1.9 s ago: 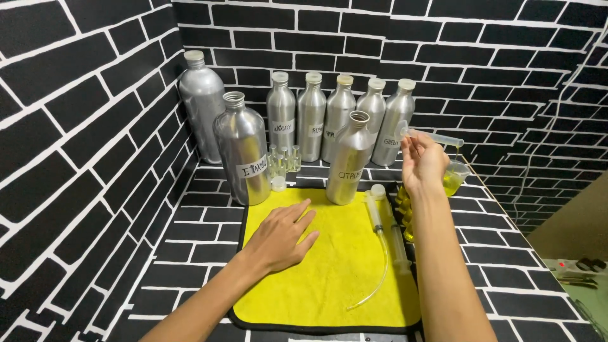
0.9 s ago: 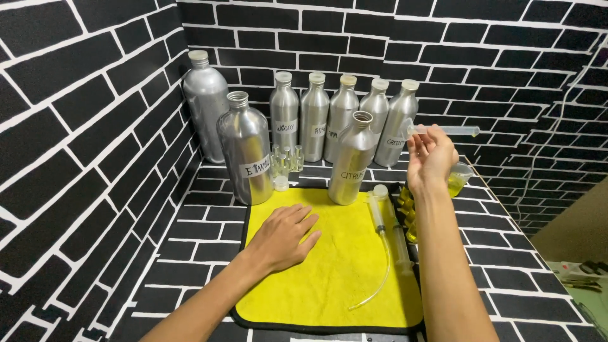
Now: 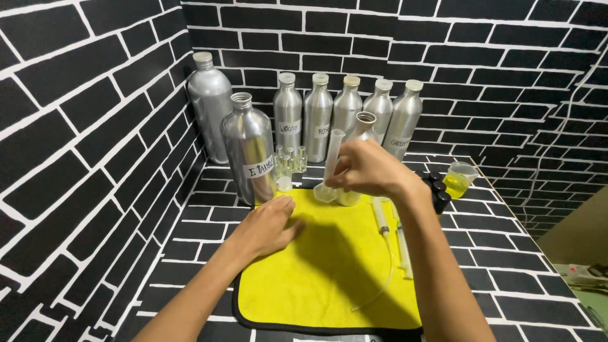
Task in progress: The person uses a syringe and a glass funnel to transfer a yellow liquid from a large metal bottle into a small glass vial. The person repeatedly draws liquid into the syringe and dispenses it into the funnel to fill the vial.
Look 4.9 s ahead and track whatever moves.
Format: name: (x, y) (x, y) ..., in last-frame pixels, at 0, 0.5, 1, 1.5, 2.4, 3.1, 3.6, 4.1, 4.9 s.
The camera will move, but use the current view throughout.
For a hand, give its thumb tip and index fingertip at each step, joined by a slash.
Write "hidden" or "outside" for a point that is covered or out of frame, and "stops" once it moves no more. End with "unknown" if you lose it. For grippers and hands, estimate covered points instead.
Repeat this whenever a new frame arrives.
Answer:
clear plastic graduated cylinder: (332, 163) (313, 169) (310, 173) (316, 181) stops
left hand: (304, 224)/(293, 209) (304, 226)/(294, 206) (305, 223)/(306, 207) (304, 222)/(307, 205) (324, 226)/(322, 203) (321, 228)/(322, 204) (317, 228)/(321, 205) (292, 187)/(298, 186) (300, 169)/(305, 166)
right hand: (329, 187)/(325, 177) (314, 189)/(317, 186) (312, 197)/(313, 191) (338, 203)/(331, 197) (384, 248)/(373, 241) (376, 246)/(369, 242) (337, 259)/(343, 226) stops

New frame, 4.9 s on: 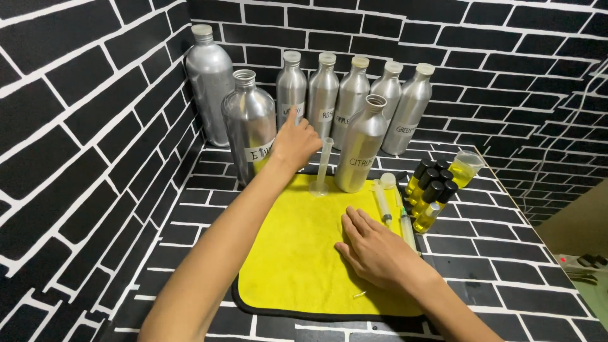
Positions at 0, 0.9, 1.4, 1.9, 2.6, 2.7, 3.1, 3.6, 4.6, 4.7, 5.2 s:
small silver vial cap: hidden hidden (334, 204) (344, 213) (345, 208) (346, 210) (349, 216) (349, 213) (346, 206) stops
left hand: (302, 153)/(306, 150) (291, 187)/(294, 183) (325, 208)/(334, 182) (335, 240)/(338, 219) (331, 219)/(336, 206) (336, 220)/(341, 211) (334, 230)/(344, 221) (328, 223)/(341, 221) (329, 218)/(339, 210) stops
right hand: (336, 248)/(342, 215) (334, 248)/(341, 214) (336, 227)/(344, 190) (350, 222)/(342, 205) (347, 210)/(344, 200) (348, 204)/(347, 202) (345, 206)/(349, 216) (347, 224)/(341, 201) (356, 202)/(355, 227) (361, 199)/(357, 224) (355, 202)/(345, 200)

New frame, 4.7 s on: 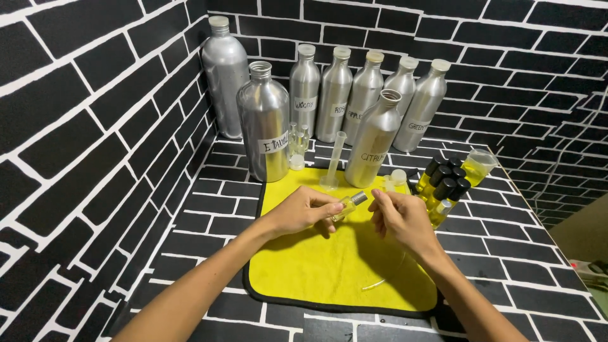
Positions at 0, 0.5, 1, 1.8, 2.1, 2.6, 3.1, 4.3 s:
small silver vial cap: (359, 199) (357, 197) (358, 206) (354, 206) (356, 205) (355, 204) (349, 211) (363, 200)
left hand: (342, 209)/(350, 202) (343, 207)/(353, 200) (345, 229)/(350, 215) (344, 227)/(350, 214) (350, 231)/(352, 217) (346, 232)/(346, 223) (343, 234)/(349, 218) (349, 235)/(349, 221)
right hand: (373, 193)/(369, 218) (368, 196)/(357, 194) (356, 211)/(353, 191) (358, 213)/(348, 195) (357, 214)/(351, 194) (357, 213)/(353, 191) (354, 221)/(345, 203) (371, 208)/(360, 189)

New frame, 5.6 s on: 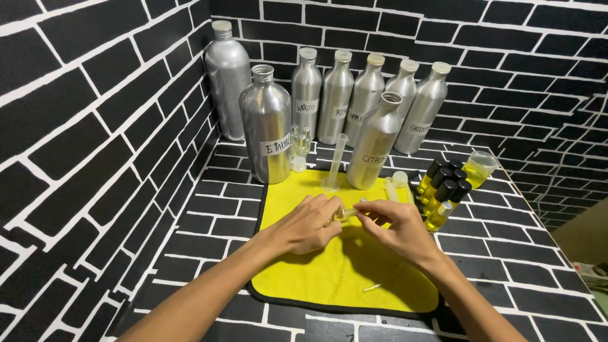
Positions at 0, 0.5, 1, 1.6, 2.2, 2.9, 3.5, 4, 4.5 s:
small clear glass vial: (342, 216) (345, 224) (348, 231) (350, 231) (350, 232) (351, 223) stops
small clear roller-ball insert: (353, 212) (355, 223) (357, 231) (359, 231) (360, 231) hidden hidden hidden hidden
left hand: (346, 226)/(335, 225) (346, 237)/(331, 225) (344, 241)/(331, 226) (343, 235)/(333, 225) (344, 237)/(333, 225) (345, 232)/(334, 220) (347, 236)/(335, 220) stops
right hand: (364, 219)/(352, 204) (363, 230)/(353, 220) (360, 240)/(356, 230) (359, 235)/(350, 227) (360, 241)/(351, 229) (361, 230)/(359, 227) (364, 234)/(362, 229) (362, 234)/(361, 229) (365, 228)/(364, 227)

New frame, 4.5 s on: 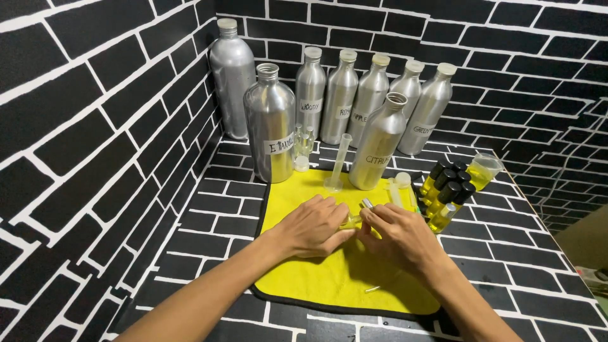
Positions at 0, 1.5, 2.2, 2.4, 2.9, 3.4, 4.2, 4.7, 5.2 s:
small clear roller-ball insert: hidden hidden (359, 219) (359, 221) (358, 218) (365, 200) hidden hidden hidden
left hand: (352, 235)/(338, 226) (348, 236)/(337, 224) (350, 234)/(338, 225) (351, 236)/(339, 226) (350, 235)/(338, 225) (347, 227)/(342, 214) (309, 206)/(314, 199) (301, 208)/(299, 202) (287, 220)/(262, 202)
right hand: (367, 229)/(366, 228) (364, 228)/(357, 224) (369, 227)/(356, 219) (367, 225)/(356, 219) (369, 225)/(358, 218) (376, 209)/(364, 202) (364, 208)/(356, 199) (327, 172)/(319, 163) (308, 183)/(303, 184)

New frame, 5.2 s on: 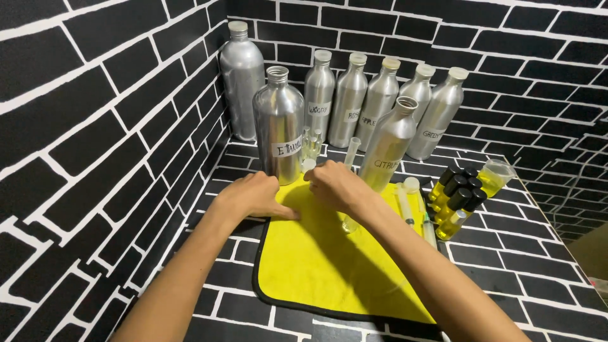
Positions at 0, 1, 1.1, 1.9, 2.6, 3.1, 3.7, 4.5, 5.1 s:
small clear glass vial: (350, 224) (350, 224) (350, 224) (350, 224) (350, 224) (351, 222) (332, 200) (307, 186) (308, 184)
plastic syringe with long tube: (405, 206) (405, 206) (405, 206) (405, 206) (405, 206) (405, 206) (405, 206) (408, 210) (406, 228)
left hand: (295, 224)/(270, 205) (293, 222)/(268, 210) (292, 222)/(267, 210) (294, 223)/(267, 209) (328, 237)/(318, 213) (362, 244)/(351, 211) (337, 213)/(314, 216) (309, 199)/(295, 204) (328, 215)/(310, 224)
right hand: (316, 187)/(311, 187) (324, 179)/(315, 176) (322, 182)/(315, 181) (320, 185)/(312, 173) (375, 215)/(369, 202) (398, 246)/(404, 250) (408, 251)/(391, 242) (419, 249)/(409, 242) (399, 234)/(391, 224)

